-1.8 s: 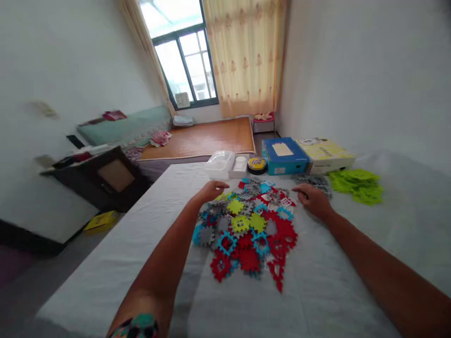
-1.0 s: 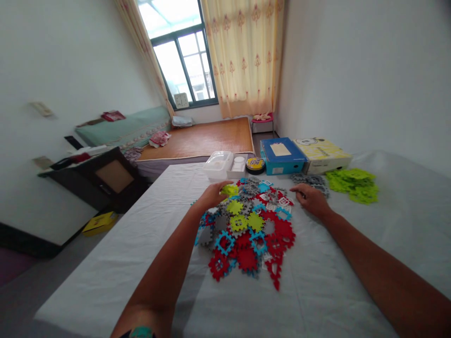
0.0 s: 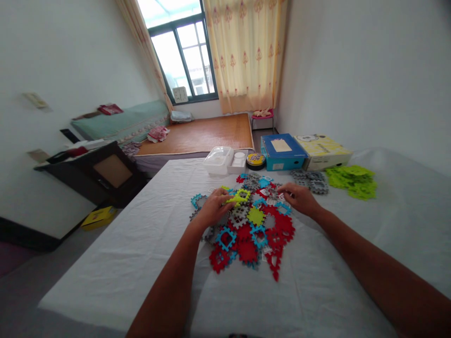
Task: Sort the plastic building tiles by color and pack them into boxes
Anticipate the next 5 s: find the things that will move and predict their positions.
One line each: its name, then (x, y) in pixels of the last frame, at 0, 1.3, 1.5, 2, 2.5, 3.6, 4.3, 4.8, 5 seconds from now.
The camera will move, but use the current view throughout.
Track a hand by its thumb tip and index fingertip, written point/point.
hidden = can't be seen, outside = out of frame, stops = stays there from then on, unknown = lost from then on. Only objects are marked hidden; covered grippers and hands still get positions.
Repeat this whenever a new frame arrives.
lime green square tile: hidden hidden hidden hidden hidden (244, 199) (356, 173) hidden hidden
lime green window tile: (235, 200) hidden hidden (256, 205) (380, 176) hidden hidden hidden hidden
left hand: (234, 204)/(236, 200) (239, 199)/(239, 196) (240, 200)/(241, 196) (249, 209)/(253, 204) (231, 197)/(236, 192) (237, 199)/(240, 196) (242, 204)/(247, 200) (237, 202)/(240, 192) (237, 204)/(242, 198)
right hand: (285, 195)/(277, 193) (379, 182)/(382, 179) (386, 176)/(388, 170) (262, 204)/(256, 201) (388, 181)/(392, 179) (273, 192)/(268, 185) (366, 174)/(367, 173) (339, 171)/(336, 167) (272, 196)/(269, 192)

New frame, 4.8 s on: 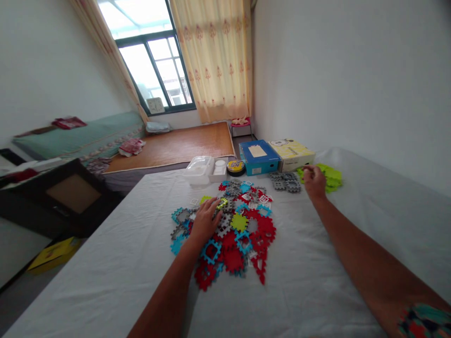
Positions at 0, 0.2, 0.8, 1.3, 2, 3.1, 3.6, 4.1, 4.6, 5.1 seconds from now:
lime green open-frame tile: (222, 203) (222, 203) (221, 206) (220, 206) (217, 203) (289, 170) (338, 175) hidden hidden hidden
lime green square tile: (240, 223) (240, 223) (237, 221) (240, 223) (330, 172) hidden hidden hidden hidden hidden
lime green square tile: (206, 200) (206, 200) (206, 200) (206, 200) (206, 200) (206, 200) (206, 200) (206, 200) (221, 200) (241, 200)
left hand: (220, 212)/(222, 201) (221, 214)/(225, 206) (220, 214)/(223, 209) (219, 214)/(223, 209) (218, 213)/(221, 207) (224, 213)/(229, 209) (176, 205)/(178, 199) (205, 205)/(210, 197) (205, 202)/(203, 202) (235, 200)/(238, 204)
right hand: (306, 171)/(304, 167) (252, 201)/(250, 197) (239, 232)/(233, 217) (242, 222)/(239, 217) (334, 175)/(338, 170) (294, 172)/(295, 169) (335, 177)/(339, 173) (300, 178)/(297, 173) (294, 181)/(287, 176) (250, 201)/(246, 193)

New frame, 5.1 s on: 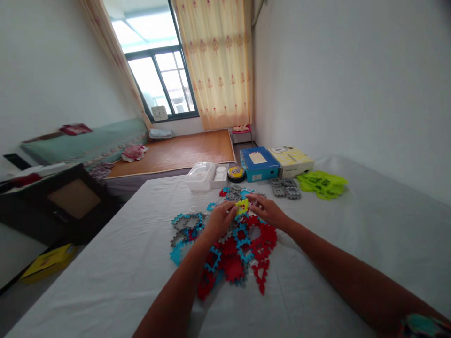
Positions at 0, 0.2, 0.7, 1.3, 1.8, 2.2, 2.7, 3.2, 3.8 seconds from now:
lime green square tile: (242, 207) (251, 200) (338, 181) hidden hidden hidden hidden hidden hidden
lime green square tile: hidden hidden hidden (257, 224) (257, 226) (257, 226) (253, 217) (263, 199) (291, 179)
left hand: (236, 206)/(239, 210) (241, 212)/(244, 208) (244, 223)/(249, 218) (210, 212)/(215, 209) (238, 228)/(239, 226) (235, 200)/(238, 194) (245, 194)/(243, 183) (235, 189)/(234, 189) (237, 189)/(238, 182)
right hand: (251, 207)/(246, 199) (258, 199)/(255, 196) (336, 183)/(340, 177) (306, 182)/(302, 177) (265, 232)/(250, 225) (262, 234)/(253, 223) (254, 225)/(250, 214) (264, 194)/(257, 199) (298, 177)/(296, 175)

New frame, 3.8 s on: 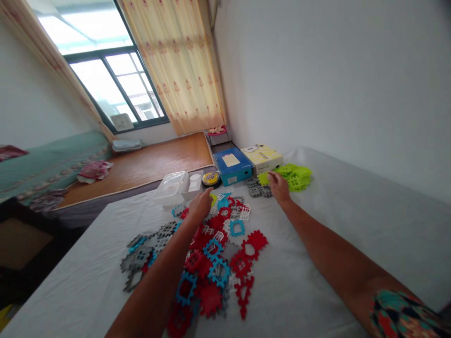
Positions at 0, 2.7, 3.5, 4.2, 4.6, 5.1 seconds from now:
lime green tile with white window: (214, 200) (296, 186) stops
red square tile: hidden (244, 235) (243, 237) (320, 200) (321, 200) (368, 204)
heap of mixed plastic tiles: (199, 256) (196, 272) (187, 281) stops
left hand: (211, 198)/(213, 190) (155, 242)/(166, 236) (159, 239)/(167, 238) (157, 241)/(163, 238) stops
right hand: (269, 176)/(268, 174) (216, 210)/(215, 205) (245, 251)/(234, 242) (321, 196)/(317, 192) (316, 203)/(317, 195) (363, 205)/(369, 203)

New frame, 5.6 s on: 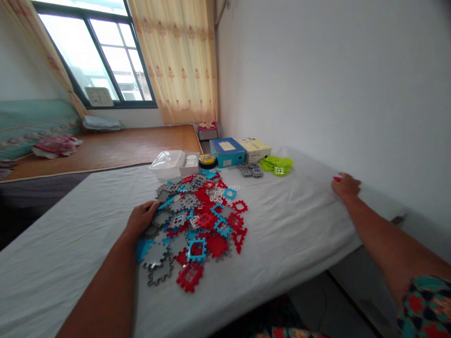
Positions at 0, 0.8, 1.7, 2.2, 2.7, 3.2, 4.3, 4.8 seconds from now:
red square tile: (338, 179) (302, 182) stops
red open-frame tile: (240, 207) (240, 207) (302, 178) stops
red open-frame tile: (235, 222) (235, 222) (235, 222) (235, 222) (229, 210) (241, 195) (286, 183) (286, 183)
left hand: (160, 203)/(163, 204) (161, 203)/(163, 206) (161, 204)/(161, 206) (162, 204)/(163, 207) (161, 204)/(163, 205) (177, 206)/(176, 202) (202, 212)/(207, 210) (217, 208)/(217, 211)
right hand: (326, 179)/(324, 172) (253, 205)/(245, 198) (296, 181)/(301, 179) (250, 197)/(245, 192) (234, 214)/(229, 197) (240, 203)/(237, 192) (251, 192)/(247, 190) (229, 225)/(218, 206)

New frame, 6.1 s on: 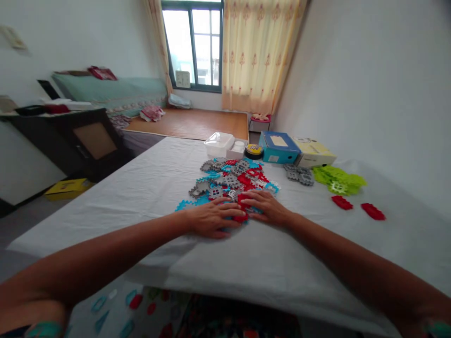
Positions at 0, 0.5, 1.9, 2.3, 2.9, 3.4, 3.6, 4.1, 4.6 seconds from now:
red square tile: hidden hidden (343, 198) (360, 207) stops
left hand: (229, 240)/(244, 233) (238, 178)/(244, 178) (256, 199)/(262, 196) (252, 192)/(257, 193) (229, 177)/(233, 177) (239, 197)/(241, 197) (236, 194)/(237, 194) (239, 187)/(246, 184) (236, 189)/(234, 184)
right hand: (251, 218)/(243, 206) (265, 171)/(260, 171) (334, 203)/(344, 197) (350, 202)/(361, 200) (292, 196)/(287, 191) (264, 197)/(262, 190) (257, 199)/(256, 188) (256, 196)/(252, 192) (262, 194)/(257, 191)

